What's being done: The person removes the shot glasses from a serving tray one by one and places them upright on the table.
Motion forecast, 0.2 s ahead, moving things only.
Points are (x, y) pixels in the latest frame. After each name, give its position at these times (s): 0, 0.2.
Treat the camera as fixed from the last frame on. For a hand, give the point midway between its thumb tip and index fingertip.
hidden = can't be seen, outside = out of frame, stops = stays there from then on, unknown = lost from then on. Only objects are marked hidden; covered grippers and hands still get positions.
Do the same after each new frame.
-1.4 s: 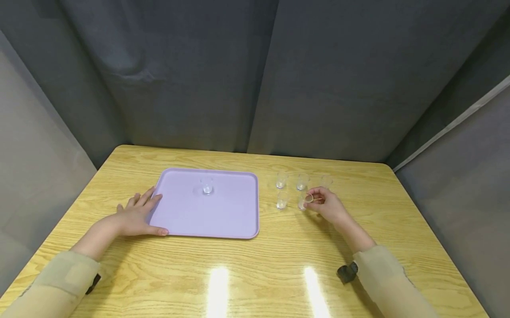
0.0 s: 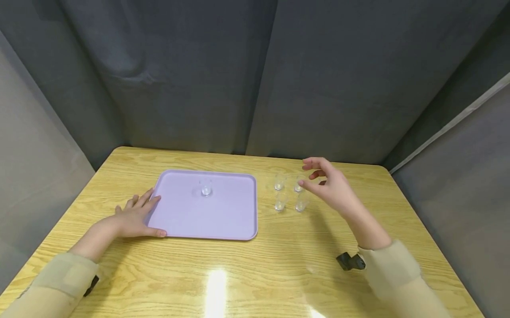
right hand: (306, 171) (297, 163)

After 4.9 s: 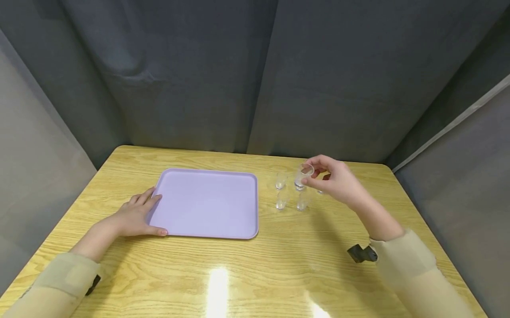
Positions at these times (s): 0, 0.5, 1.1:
clear shot glass: (304, 177) (329, 188) (327, 202)
right hand: (308, 175) (334, 186) (334, 198)

